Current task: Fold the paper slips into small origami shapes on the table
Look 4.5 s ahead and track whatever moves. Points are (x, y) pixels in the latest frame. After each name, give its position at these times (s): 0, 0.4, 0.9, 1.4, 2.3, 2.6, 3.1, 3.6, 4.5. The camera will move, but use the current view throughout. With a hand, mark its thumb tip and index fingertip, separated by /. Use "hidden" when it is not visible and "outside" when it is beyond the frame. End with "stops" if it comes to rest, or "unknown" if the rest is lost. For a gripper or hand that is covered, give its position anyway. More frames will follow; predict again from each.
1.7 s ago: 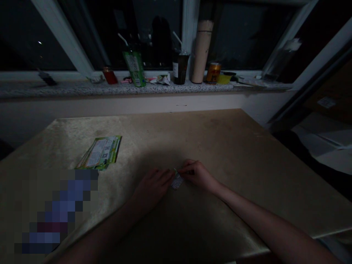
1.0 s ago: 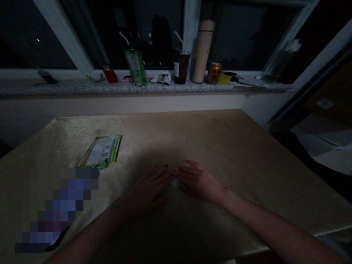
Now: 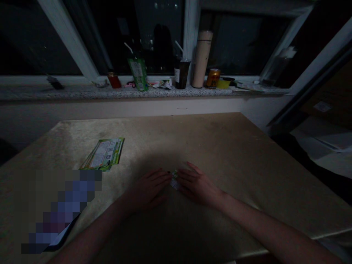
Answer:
left hand: (168, 198)/(174, 181) (170, 194)/(177, 183) (165, 191)/(173, 182) (163, 188)/(173, 181) (162, 189)/(172, 182) (163, 190)/(172, 182) (165, 189)/(173, 184) (169, 186)/(174, 178) (168, 180)/(170, 169)
right hand: (179, 188)/(174, 182) (179, 188)/(175, 182) (184, 186)/(178, 182) (191, 183)/(185, 182) (186, 186)/(180, 183) (186, 186)/(179, 185) (175, 197)/(172, 181) (183, 182)/(178, 183) (182, 183)/(180, 183)

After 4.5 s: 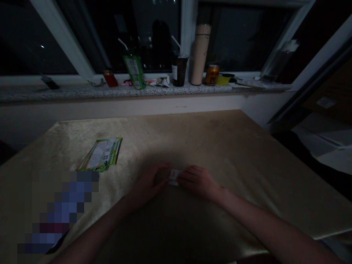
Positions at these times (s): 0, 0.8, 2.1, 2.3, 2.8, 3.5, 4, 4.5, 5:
left hand: (166, 180)/(168, 168) (170, 183)/(171, 177) (170, 178)/(167, 180) (171, 178)/(165, 181) (170, 177)/(169, 170) (175, 212)/(180, 180) (174, 210)/(179, 180) (168, 195)/(176, 185) (164, 191)/(171, 184)
right hand: (181, 183)/(179, 183) (179, 181)/(183, 179) (180, 176)/(185, 178) (180, 177)/(184, 178) (180, 177)/(184, 174) (181, 178)/(179, 161) (184, 188)/(175, 184) stops

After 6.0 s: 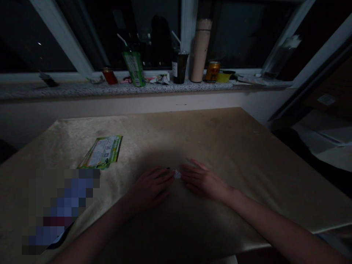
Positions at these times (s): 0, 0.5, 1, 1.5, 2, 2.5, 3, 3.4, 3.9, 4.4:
left hand: (170, 193)/(177, 179) (166, 191)/(174, 181) (168, 185)/(175, 179) (169, 183)/(173, 171) (178, 187)/(174, 158) (176, 182)/(178, 163) (174, 180)/(180, 166) (172, 177)/(178, 169) (169, 175)/(172, 167) (171, 173)/(170, 170)
right hand: (187, 186)/(179, 180) (188, 181)/(183, 181) (181, 184)/(181, 180) (177, 178)/(174, 174) (174, 173)/(170, 171) (173, 178)/(171, 173) (176, 179)/(171, 174) (179, 179)/(171, 171) (178, 175)/(172, 171) (180, 178)/(171, 176)

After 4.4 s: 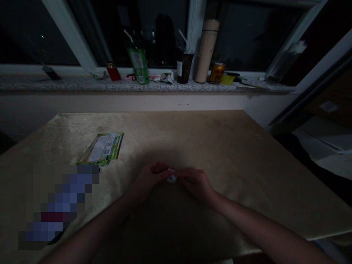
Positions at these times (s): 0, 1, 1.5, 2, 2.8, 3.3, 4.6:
small folded green-and-white paper slip: (172, 176) (173, 177) (176, 174) (178, 186) (177, 187) (179, 189) (177, 177)
left hand: (172, 172)/(171, 169) (173, 175)/(173, 173) (173, 174)/(173, 180) (177, 185)/(173, 191) (180, 193)/(182, 194) (182, 194)/(185, 193) (175, 177)/(175, 184)
right hand: (181, 178)/(172, 176) (171, 185)/(179, 194) (172, 182)/(178, 190) (174, 180)/(180, 181) (172, 178)/(179, 186) (173, 180)/(176, 194) (177, 176)/(179, 183)

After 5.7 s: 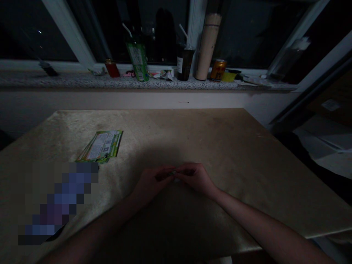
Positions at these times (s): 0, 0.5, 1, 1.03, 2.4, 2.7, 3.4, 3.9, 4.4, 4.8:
small folded green-and-white paper slip: (174, 175) (175, 174) (173, 173) (173, 173) (174, 168) (175, 166) (175, 167) (178, 173) (175, 171) (176, 169)
left hand: (173, 177)/(176, 170) (171, 175)/(174, 172) (170, 172)/(171, 171) (169, 171)/(171, 170) (167, 170)/(161, 169) (164, 169)/(160, 170) (162, 165)/(158, 168) (166, 170)/(168, 171) (174, 175)/(171, 171) (174, 172)/(172, 172)
right hand: (173, 176)/(174, 175) (175, 174)/(174, 174) (176, 173)/(175, 171) (176, 172)/(175, 170) (185, 163)/(187, 166) (187, 161)/(189, 165) (187, 160)/(189, 164) (176, 178)/(177, 173) (176, 174)/(179, 176) (175, 170)/(179, 173)

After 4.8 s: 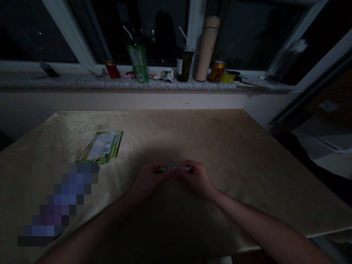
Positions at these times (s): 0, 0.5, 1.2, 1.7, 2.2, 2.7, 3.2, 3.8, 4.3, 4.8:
small folded green-and-white paper slip: (175, 169) (176, 169) (177, 170) (176, 168) (175, 167) (171, 174) (172, 174) (172, 177) stops
left hand: (174, 172)/(172, 172) (168, 167)/(173, 170) (172, 173)/(174, 170) (168, 168)/(169, 168) (169, 170)/(171, 168) (175, 180)/(175, 180) (172, 178)/(180, 183) (171, 177)/(173, 179) (172, 178)/(172, 181) (172, 178)/(171, 182)
right hand: (175, 170)/(178, 173) (177, 168)/(181, 171) (174, 171)/(177, 176) (178, 166)/(177, 173) (178, 170)/(176, 165) (174, 174)/(171, 170) (174, 172)/(172, 176) (176, 179)/(171, 171) (178, 179)/(175, 180) (178, 179)/(178, 179)

